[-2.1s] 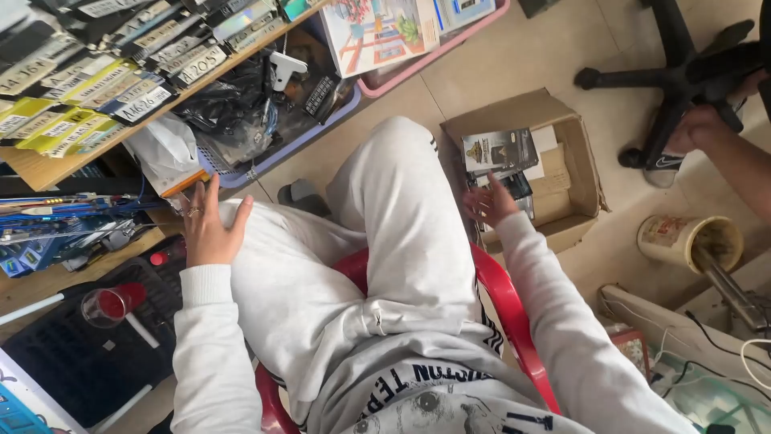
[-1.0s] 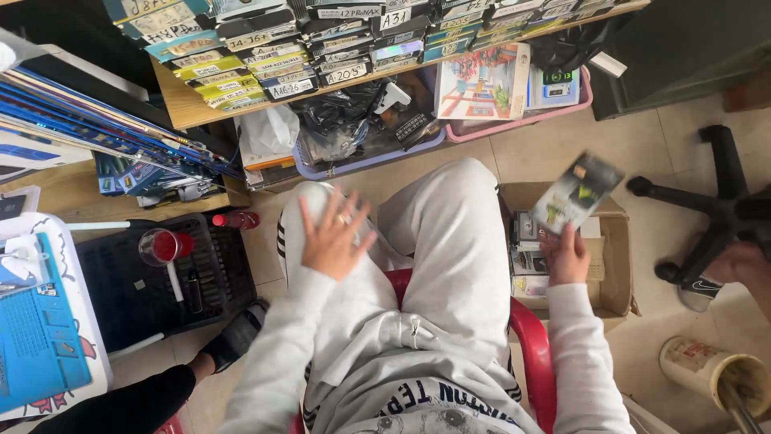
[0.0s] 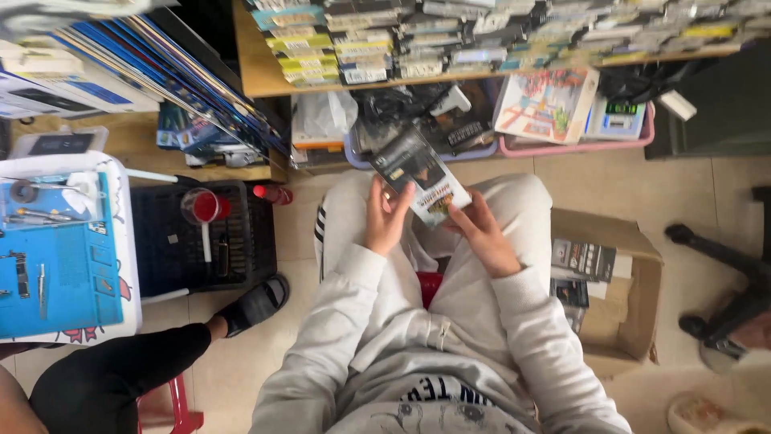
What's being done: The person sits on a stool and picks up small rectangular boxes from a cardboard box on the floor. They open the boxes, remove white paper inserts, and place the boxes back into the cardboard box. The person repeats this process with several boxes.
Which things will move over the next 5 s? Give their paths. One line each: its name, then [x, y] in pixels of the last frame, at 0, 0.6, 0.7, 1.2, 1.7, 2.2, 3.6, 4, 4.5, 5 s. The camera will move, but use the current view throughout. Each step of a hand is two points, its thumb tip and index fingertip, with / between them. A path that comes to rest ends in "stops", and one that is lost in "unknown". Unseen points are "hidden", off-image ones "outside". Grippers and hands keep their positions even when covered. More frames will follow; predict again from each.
black and silver screen protector box: [420, 177] [420, 177] [423, 178] [426, 176] [429, 181] [424, 183] [424, 191] [427, 185] [439, 182] [436, 182]
left hand: [412, 182]/[399, 166] [419, 185]/[406, 170] [417, 194]/[404, 179] [422, 192]/[411, 176] [422, 204]/[407, 180] [390, 167]/[392, 175] [390, 168]/[391, 174] [393, 167]/[389, 168] [400, 168]/[403, 174] [395, 168]/[400, 178]
right hand: [449, 204]/[452, 190] [468, 195]/[469, 181] [474, 191]/[473, 179] [478, 192]/[480, 178] [466, 194]/[475, 174] [455, 208]/[474, 187] [463, 211]/[472, 183] [472, 206]/[481, 173] [494, 194]/[494, 166] [483, 197]/[500, 165]

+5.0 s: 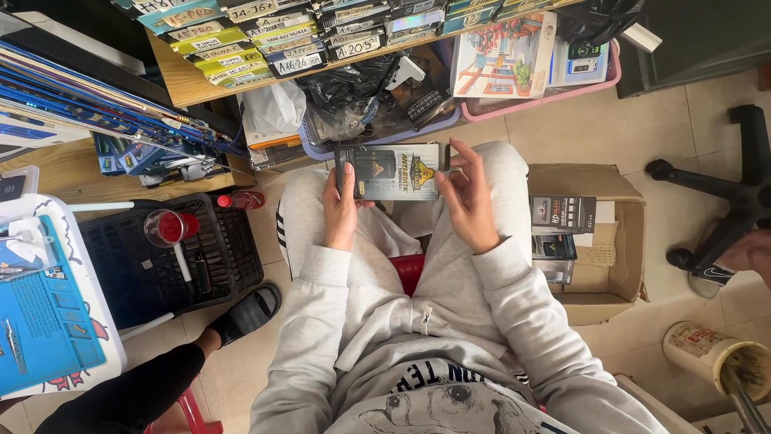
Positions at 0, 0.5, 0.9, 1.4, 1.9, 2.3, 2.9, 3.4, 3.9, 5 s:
black and silver screen protector box: [390, 172] [436, 214] [377, 181] [367, 174] [322, 167] [305, 165] [416, 243] [416, 243] [468, 161] [572, 221]
white paper sleeves: hidden hidden hidden [439, 184] [414, 182] [432, 164] [426, 172] [402, 188] [350, 160] [360, 161]
left hand: [347, 162]/[356, 170] [453, 245]/[430, 208] [356, 201]/[347, 193] [330, 197]/[328, 187] [281, 180]/[294, 179] [257, 177]/[276, 176] [385, 193]/[377, 178] [388, 193]/[385, 204] [326, 172]/[341, 173] [342, 172]/[353, 177]
right hand: [443, 178]/[456, 142] [450, 159]/[432, 159] [431, 177]/[423, 167] [434, 177]/[435, 164] [431, 175]/[429, 172] [457, 161]/[451, 156] [450, 167]/[452, 160] [419, 194]/[432, 167] [483, 174]/[493, 160] [634, 161]/[626, 164]

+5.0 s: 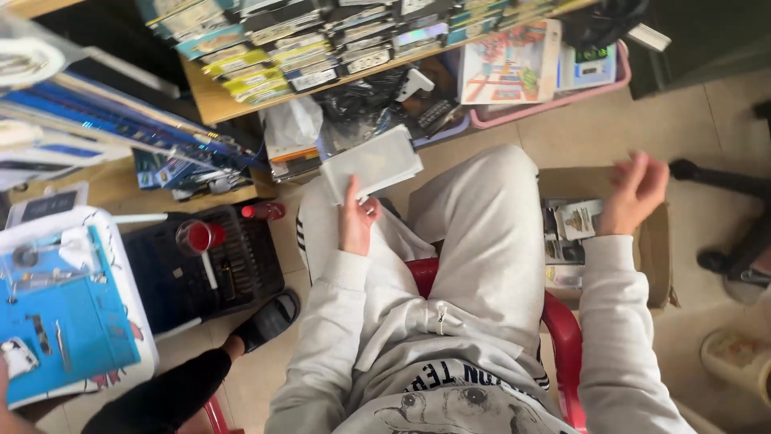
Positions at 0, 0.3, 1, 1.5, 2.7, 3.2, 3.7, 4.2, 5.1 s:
white paper sleeves: [371, 165] [385, 167] [401, 222] [406, 215] [407, 213] [406, 213] [394, 201] [400, 214] [400, 213]
left hand: [354, 175]/[365, 180] [374, 179]/[390, 210] [422, 200]/[430, 209] [420, 200]/[413, 206] [424, 209]/[416, 206] [422, 204]/[409, 221] [394, 182]/[399, 204] [403, 194]/[403, 214] [400, 196]/[399, 215]
right hand: [643, 155]/[635, 159] [428, 157]/[428, 140] [413, 175]/[408, 184] [424, 167]/[428, 176] [421, 171]/[419, 174] [421, 159]/[423, 160] [444, 142]/[442, 137] [427, 157]/[425, 123] [439, 143]/[428, 125]

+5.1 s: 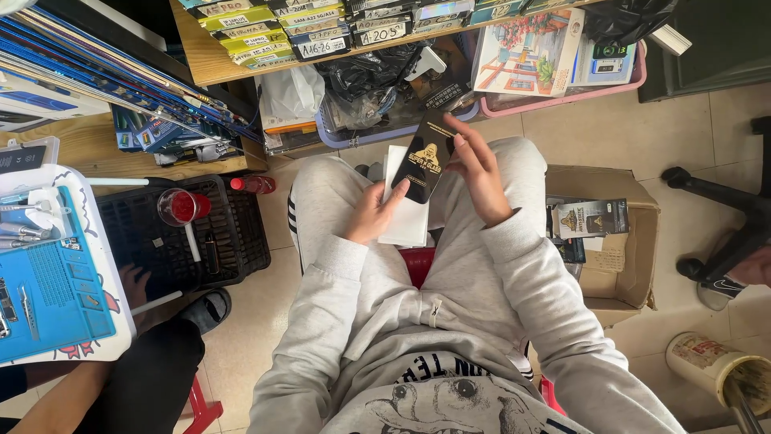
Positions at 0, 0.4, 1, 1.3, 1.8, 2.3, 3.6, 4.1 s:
black screen protector with gold logo: [425, 159] [410, 143] [416, 148] [415, 146] [415, 146] [415, 146] [420, 149] [426, 159]
left hand: [406, 184]/[402, 204] [403, 166]/[402, 194] [404, 172]/[399, 199] [407, 167]/[400, 198] [406, 167]/[400, 197] [405, 168]/[398, 198] [406, 175]/[398, 202] [413, 182]/[402, 207]
right hand: [457, 134]/[446, 113] [414, 177]/[400, 146] [442, 150]/[438, 115] [424, 163]/[412, 136] [423, 164]/[410, 139] [424, 162]/[411, 140] [418, 174]/[400, 148] [440, 150]/[444, 108]

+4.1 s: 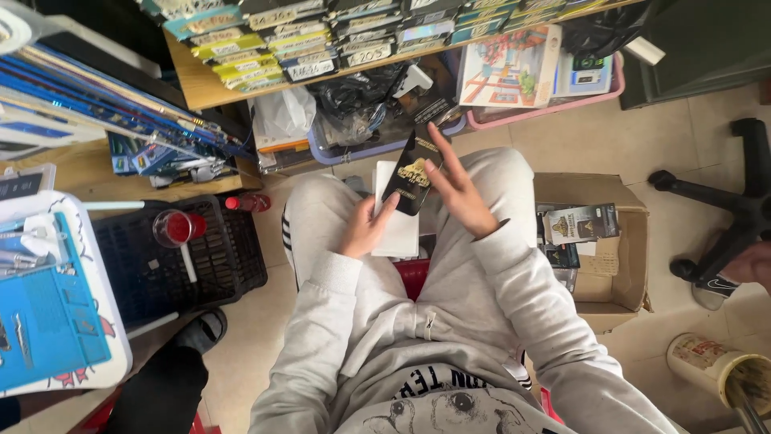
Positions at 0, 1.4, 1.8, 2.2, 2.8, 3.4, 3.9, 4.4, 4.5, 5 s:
black screen protector with gold logo: [414, 172] [418, 172] [402, 160] [418, 175] [415, 170] [413, 169] [409, 165] [411, 166] [412, 169] [402, 160]
left hand: [403, 195]/[393, 220] [400, 197]/[394, 220] [387, 186]/[389, 206] [400, 202]/[396, 220] [399, 195]/[396, 215] [396, 195]/[394, 216] [396, 188]/[396, 210] [395, 191]/[394, 212] [395, 194]/[393, 213] [388, 183]/[390, 206]
right hand: [427, 164]/[430, 124] [425, 166]/[429, 125] [390, 216]/[378, 174] [430, 163]/[437, 122] [414, 177]/[409, 139] [413, 178]/[405, 143] [399, 187]/[387, 157] [408, 182]/[396, 149] [419, 169]/[415, 133] [402, 185]/[381, 183]

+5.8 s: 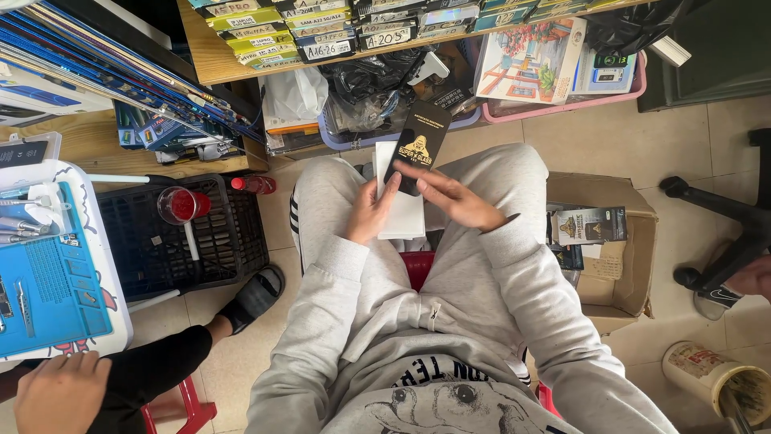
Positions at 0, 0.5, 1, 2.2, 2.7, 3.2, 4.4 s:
black screen protector with gold logo: [417, 147] [433, 164] [415, 146] [425, 158] [401, 138] [417, 152] [415, 147]
left hand: [399, 175]/[399, 197] [412, 188]/[406, 209] [399, 170]/[402, 193] [408, 177]/[406, 199] [384, 161]/[392, 185] [406, 171]/[406, 198] [400, 167]/[401, 196]
right hand: [414, 182]/[392, 167] [453, 145]/[450, 112] [415, 178]/[394, 170] [452, 143]/[452, 107] [417, 178]/[394, 174] [438, 157]/[438, 122] [410, 183]/[391, 166]

